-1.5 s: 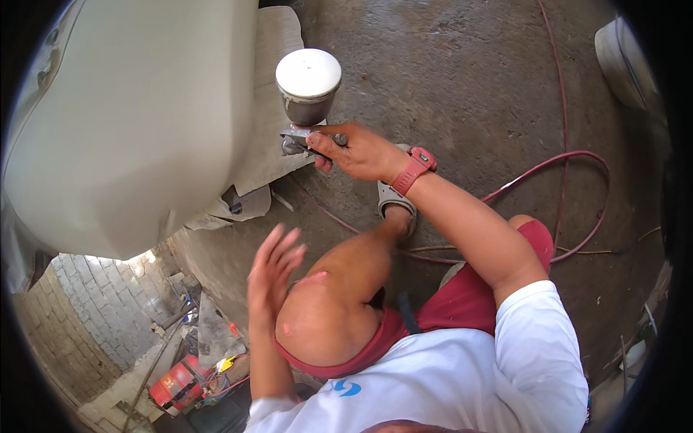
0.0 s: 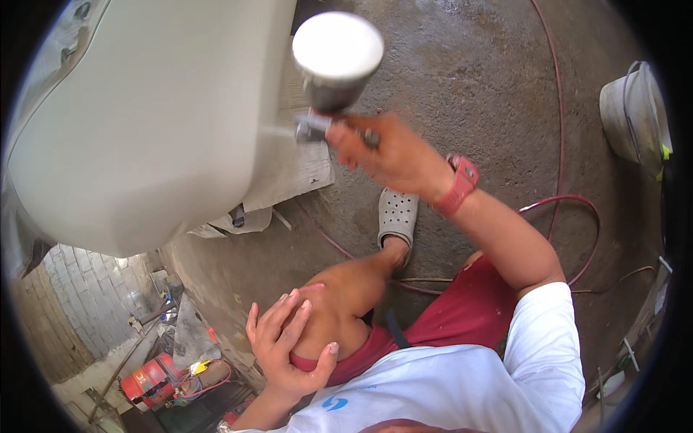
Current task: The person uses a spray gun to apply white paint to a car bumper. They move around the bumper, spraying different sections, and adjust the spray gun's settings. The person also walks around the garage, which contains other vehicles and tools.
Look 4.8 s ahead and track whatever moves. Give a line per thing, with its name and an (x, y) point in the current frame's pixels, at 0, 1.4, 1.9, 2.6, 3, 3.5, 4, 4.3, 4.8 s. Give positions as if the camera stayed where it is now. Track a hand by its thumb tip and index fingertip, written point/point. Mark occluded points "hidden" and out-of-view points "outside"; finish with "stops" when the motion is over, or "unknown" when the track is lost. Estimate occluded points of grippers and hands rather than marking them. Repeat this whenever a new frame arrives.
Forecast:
metal spray gun with paint cup: (328, 105) outside (241, 28) hidden hidden hidden hidden outside outside
left hand: (330, 349)/(307, 305) (341, 345)/(322, 310) (387, 301)/(382, 262) (396, 298)/(383, 275) (446, 321)/(416, 307) (519, 308)/(490, 292) (565, 321)/(529, 307) unknown
right hand: (326, 136)/(329, 139) outside/(287, 6) (231, 44)/(263, 87) unknown

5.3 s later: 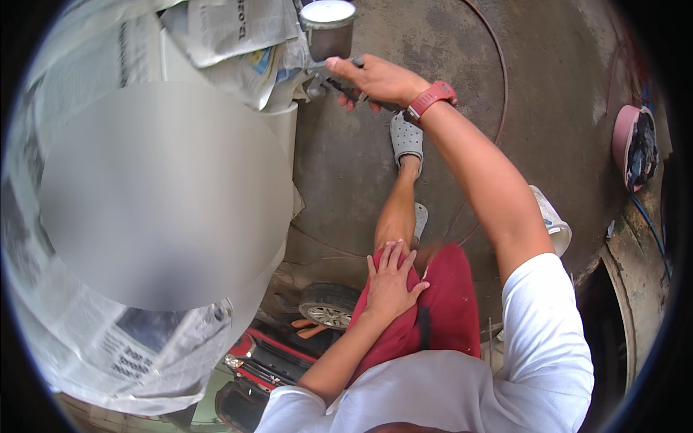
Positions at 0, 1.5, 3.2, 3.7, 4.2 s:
metal spray gun with paint cup: (330, 54) (320, 285) (197, 343) (157, 317) (128, 291)
left hand: (426, 282)/(412, 247) (399, 319)/(393, 310) unknown
right hand: (324, 65)/(340, 83) (328, 311)/(337, 286) (204, 351)/(201, 334) (161, 323)/(163, 311) (130, 298)/(137, 290)

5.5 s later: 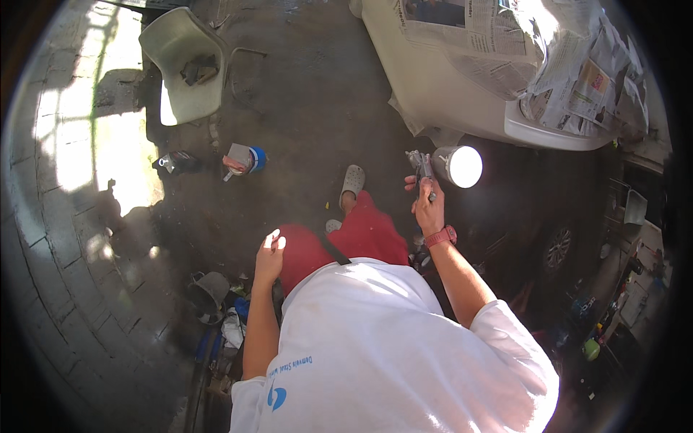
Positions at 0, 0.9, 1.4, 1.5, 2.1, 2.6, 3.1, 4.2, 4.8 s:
metal spray gun with paint cup: (439, 167) (395, 150) (405, 164) (406, 162) (424, 166) (417, 115) (404, 142) (352, 33) (349, 26)
left hand: (282, 240)/(276, 234) (262, 239)/(261, 221) stops
right hand: (426, 179)/(418, 171) (388, 141)/(389, 138) (402, 159)/(399, 150) (403, 157)/(398, 147) (424, 164)/(417, 150) (423, 112)/(407, 100) (401, 142)/(394, 134) (343, 28)/(348, 30) (336, 21)/(344, 25)

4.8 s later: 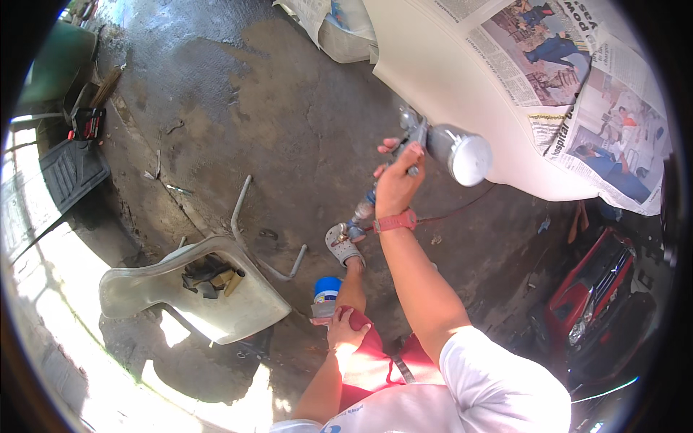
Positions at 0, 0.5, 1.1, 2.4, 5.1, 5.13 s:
metal spray gun with paint cup: (433, 141) (477, 89) (547, 287) (582, 262) (603, 136) (605, 133)
left hand: (369, 326)/(351, 310) (314, 327)/(304, 324) (332, 327)/(321, 318) (429, 338)/(421, 327) (582, 259)/(570, 245) (581, 259)/(570, 244)
right hand: (414, 143)/(407, 131) (467, 85)/(425, 80) (546, 287)/(533, 267) (581, 272)/(567, 264) (606, 145)/(598, 137) (608, 141)/(600, 133)

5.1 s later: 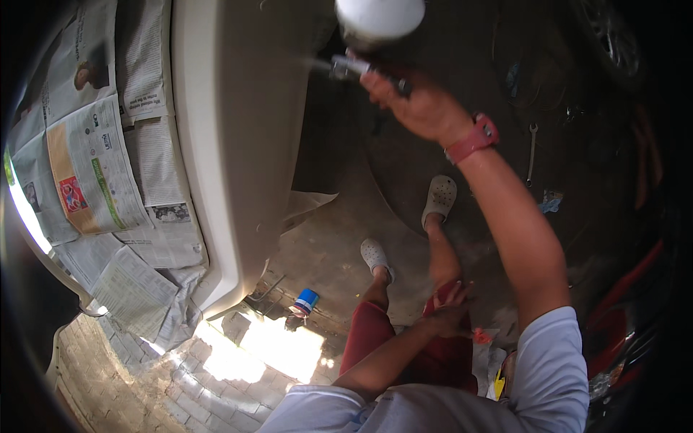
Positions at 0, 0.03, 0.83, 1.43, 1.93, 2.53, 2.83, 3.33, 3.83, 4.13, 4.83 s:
metal spray gun with paint cup: (366, 49) (365, 29) (303, 204) (148, 116) (201, 289) hidden hidden (163, 196) (200, 316) (226, 240) (356, 43)
left hand: (467, 341)/(475, 298) (467, 340)/(475, 297) (444, 312)/(438, 292) (427, 296)/(421, 282) (402, 291)/(398, 272) (382, 261)/(381, 253) (380, 235)/(380, 225) (403, 268)/(401, 260) (395, 305)/(397, 297) (391, 304)/(389, 295) (393, 251)/(388, 242)
right hand: (366, 94)/(357, 76) (366, 67)/(359, 53) (306, 244)/(313, 219) (136, 181)/(204, 156) (200, 312)/(221, 301) unknown

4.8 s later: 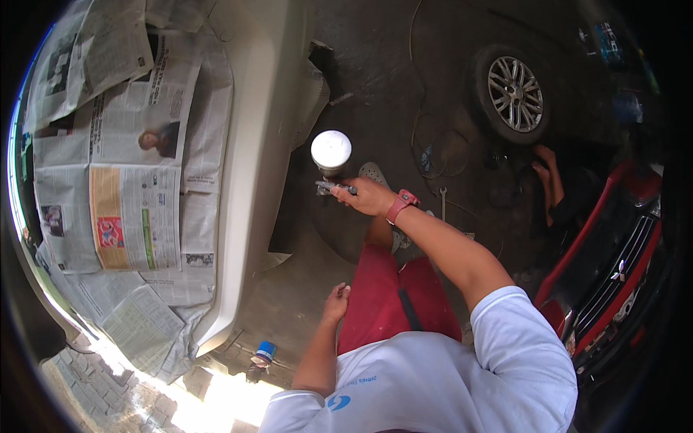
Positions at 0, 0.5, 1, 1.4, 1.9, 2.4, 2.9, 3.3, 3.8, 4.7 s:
metal spray gun with paint cup: (332, 171) (414, 71) (492, 120) (509, 55) outside outside outside hidden hidden hidden
left hand: (346, 286)/(341, 283) (352, 215)/(347, 214) (350, 184)/(340, 189) (399, 134)/(384, 142) (387, 63)/(382, 79) (401, 17)/(393, 22) outside outside unknown
right hand: (333, 187)/(332, 183) (391, 91)/(395, 64) (468, 134)/(474, 107) (491, 63)/(491, 44) outside outside outside unknown

